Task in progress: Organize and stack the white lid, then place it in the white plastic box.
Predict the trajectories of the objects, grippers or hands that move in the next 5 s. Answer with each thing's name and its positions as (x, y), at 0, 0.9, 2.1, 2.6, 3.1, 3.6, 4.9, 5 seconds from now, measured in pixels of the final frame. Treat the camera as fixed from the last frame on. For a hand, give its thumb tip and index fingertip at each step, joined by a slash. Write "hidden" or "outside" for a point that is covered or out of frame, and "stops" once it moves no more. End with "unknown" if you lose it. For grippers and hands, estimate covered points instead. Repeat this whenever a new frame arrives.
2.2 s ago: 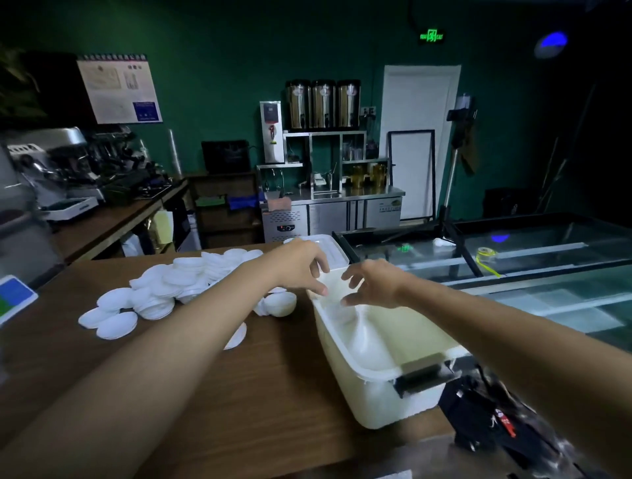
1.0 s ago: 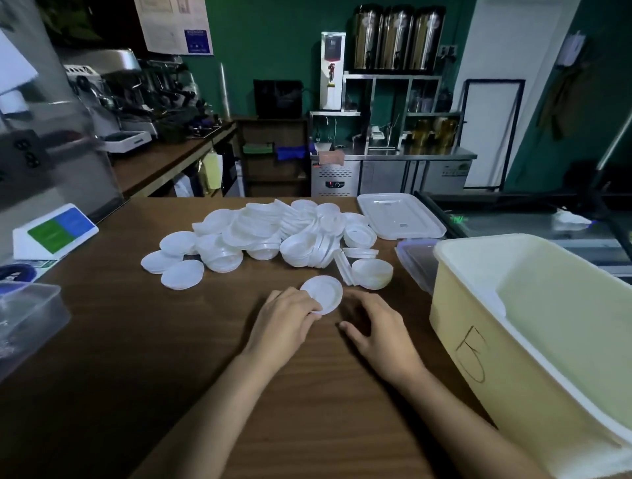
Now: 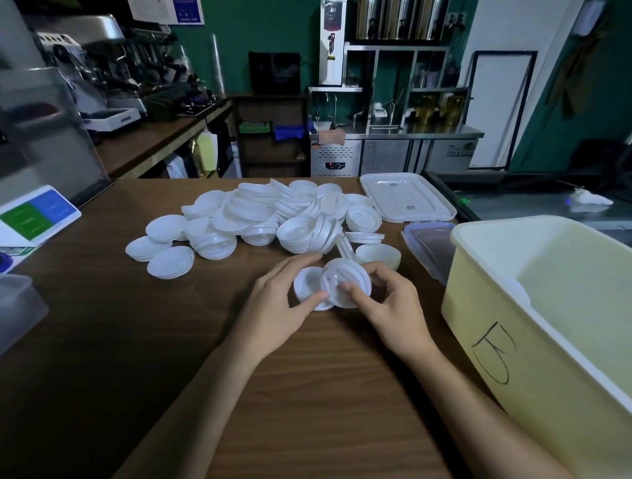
stack of white lids: (346, 282) (359, 279) (335, 299) (337, 297) (366, 314) (380, 318) (373, 301) (367, 297)
white plastic lid: (310, 287) (321, 295) (334, 295) hidden hidden hidden hidden hidden
left hand: (325, 293)/(320, 257) (304, 274)/(321, 267) (321, 288)/(318, 275) (329, 292)/(323, 273) (329, 298)/(331, 291) (348, 280)/(356, 265) (306, 275)/(307, 257) (314, 280)/(317, 259)
right hand: (345, 284)/(349, 281) (360, 281)/(358, 258) (337, 287)/(338, 268) (342, 292)/(335, 276) (370, 303)/(366, 292) (391, 304)/(394, 295) (383, 304)/(386, 290) (375, 302)/(376, 284)

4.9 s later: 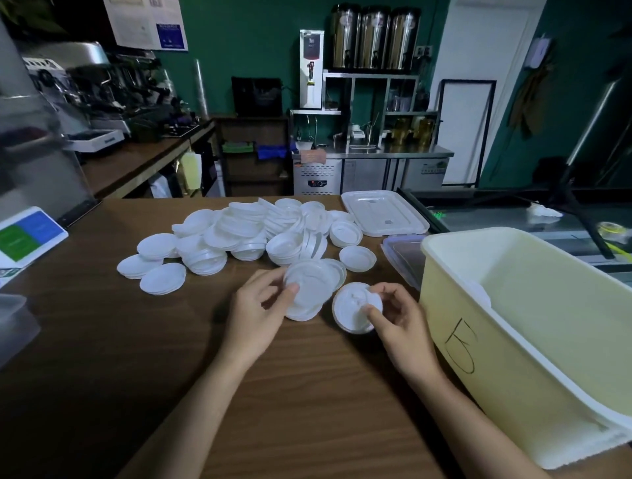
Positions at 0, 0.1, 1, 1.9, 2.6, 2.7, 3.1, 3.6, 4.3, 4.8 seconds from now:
stack of white lids: (357, 307) (352, 304) (336, 315) (350, 305) (352, 305) (351, 306) (350, 307) (350, 307) (350, 306) (347, 313)
white plastic lid: (309, 283) (318, 290) (336, 312) hidden hidden hidden hidden hidden hidden hidden
white plastic lid: (302, 309) (302, 309) hidden (308, 306) (301, 295) (300, 296) (302, 295) (304, 288) (297, 284) (329, 308)
left hand: (295, 285)/(295, 269) (303, 289)/(304, 271) (324, 304)/(320, 294) (328, 322)/(319, 286) (306, 323)/(293, 316) (305, 321)/(294, 315) (302, 321)/(298, 318) (298, 304)/(299, 301) (287, 292)/(291, 287) (303, 294)/(312, 289)
right hand: (366, 310)/(368, 296) (358, 308)/(359, 292) (349, 300)/(345, 288) (357, 293)/(358, 279) (358, 302)/(360, 286) (357, 302)/(358, 286) (357, 302)/(356, 287) (356, 303)/(356, 287) (356, 302)/(357, 286) (352, 295)/(347, 291)

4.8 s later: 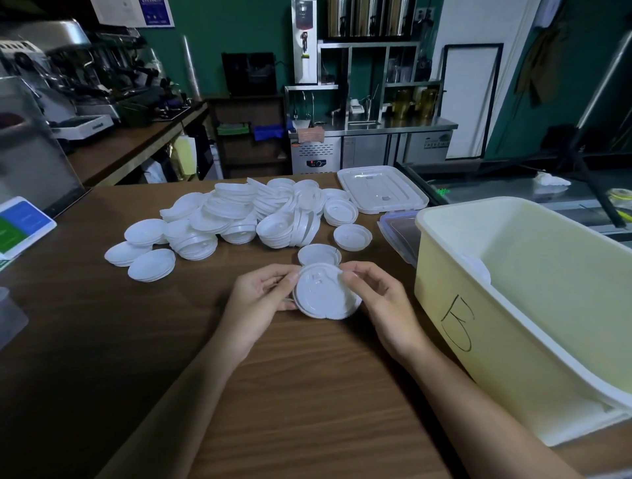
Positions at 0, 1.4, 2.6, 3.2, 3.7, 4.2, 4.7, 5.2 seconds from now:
stack of white lids: (339, 293) (346, 287) (333, 295) (353, 303) (355, 300) (361, 297) stops
white plastic lid: hidden (290, 290) (332, 292) hidden hidden hidden hidden hidden
white plastic lid: (319, 256) (319, 256) (319, 256) (319, 256) (315, 263) (325, 270) (359, 294) hidden
left hand: (293, 276)/(302, 270) (300, 307)/(297, 287) (321, 284)/(319, 268) (319, 287)/(322, 277) (312, 277)/(312, 275) (308, 247)/(322, 243) (350, 281)/(353, 268) (351, 281)/(355, 270)
right hand: (343, 275)/(339, 270) (351, 276)/(351, 265) (344, 278)/(340, 266) (362, 294)/(361, 274) (364, 290)/(364, 273) (368, 284)/(366, 268) (373, 286)/(364, 271) (373, 285)/(370, 263)

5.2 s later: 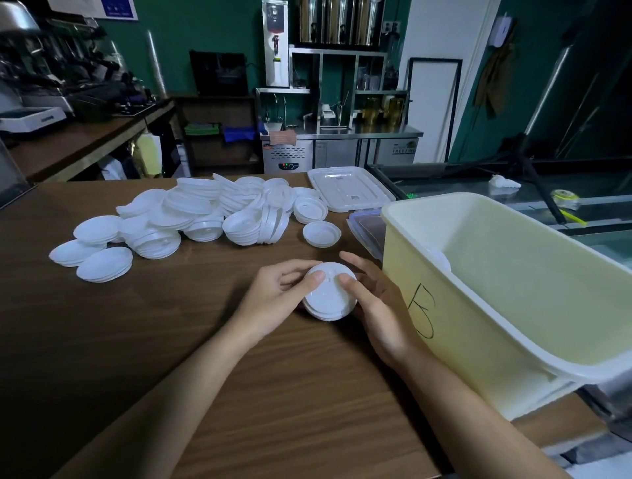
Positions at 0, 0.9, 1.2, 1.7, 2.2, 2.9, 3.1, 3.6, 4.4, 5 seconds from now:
stack of white lids: (330, 291) (332, 289) (332, 289) (328, 290) (306, 278) (301, 274) (301, 273) (300, 275) (306, 273) (306, 275)
white plastic lid: (322, 234) (322, 234) (320, 232) (271, 258) (290, 264) (301, 272) hidden hidden hidden hidden
left hand: (318, 274)/(323, 263) (302, 256)/(313, 238) (315, 254)/(317, 245) (267, 266)/(263, 255) (277, 271)/(270, 257) (287, 274)/(282, 258) (285, 271)/(283, 255) (285, 273)/(281, 258) (246, 242)/(244, 216) (253, 272)/(235, 275)
right hand: (341, 277)/(338, 256) (347, 273)/(341, 263) (347, 273)/(342, 263) (341, 277)/(338, 264) (319, 265)/(313, 251) (309, 261)/(310, 247) stops

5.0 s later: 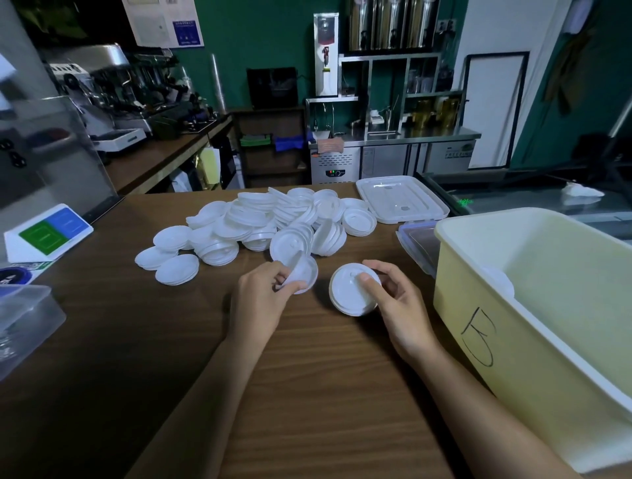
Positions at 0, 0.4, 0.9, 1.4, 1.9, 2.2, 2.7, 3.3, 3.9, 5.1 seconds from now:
white plastic lid: (291, 269) (332, 275) (354, 285) hidden hidden hidden hidden hidden hidden hidden
white plastic lid: (302, 276) (302, 276) (302, 276) (307, 276) (323, 255) (351, 279) (355, 282) hidden hidden hidden
white plastic lid: (288, 246) (288, 246) (288, 246) (288, 246) (288, 246) (288, 246) (288, 246) (288, 246) (302, 267) (357, 282)
left hand: (303, 284)/(287, 285) (319, 272)/(319, 260) (342, 287)/(326, 283) (303, 294)/(313, 283) (309, 263)/(304, 243) (332, 286)/(327, 271) (346, 286)/(334, 272) (317, 276)/(311, 252) (302, 288)/(299, 282) (347, 288)/(339, 275)
right hand: (361, 277)/(362, 262) (363, 279)/(363, 261) (365, 275)/(363, 261) (367, 272)/(369, 263) (373, 270)/(376, 259) (376, 269)/(372, 262) (366, 272)/(366, 262) stops

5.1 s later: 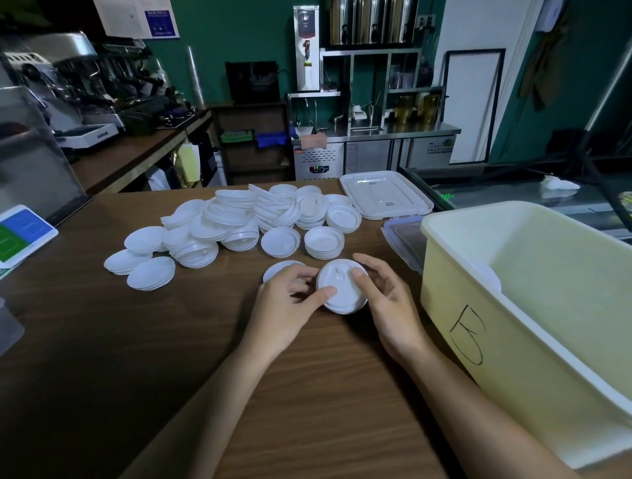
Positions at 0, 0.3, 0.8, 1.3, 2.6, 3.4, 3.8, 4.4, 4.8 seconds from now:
stack of white lids: (343, 286) (350, 280) (350, 279) (350, 279) (343, 283) (361, 276) (350, 277) (345, 280) (351, 278)
white plastic lid: (282, 273) (280, 269) (281, 272) (297, 263) (344, 280) hidden hidden hidden hidden
white plastic lid: (324, 240) (324, 240) (324, 240) (324, 240) (324, 240) (309, 255) (296, 257) (345, 277) hidden
left hand: (333, 288)/(324, 274) (299, 287)/(298, 274) (279, 285)/(286, 277) (281, 266)/(291, 242) (321, 271)/(329, 258) (306, 274)/(316, 264) (293, 266)/(287, 252) (329, 284)/(320, 265) (304, 298)/(308, 281)
right hand: (354, 271)/(351, 258) (351, 271)/(356, 254) (345, 283)/(357, 253) (358, 271)/(358, 255) (354, 270)/(353, 259) (369, 264)/(373, 252) (359, 269)/(360, 254) (355, 267)/(354, 256) (360, 266)/(361, 255)

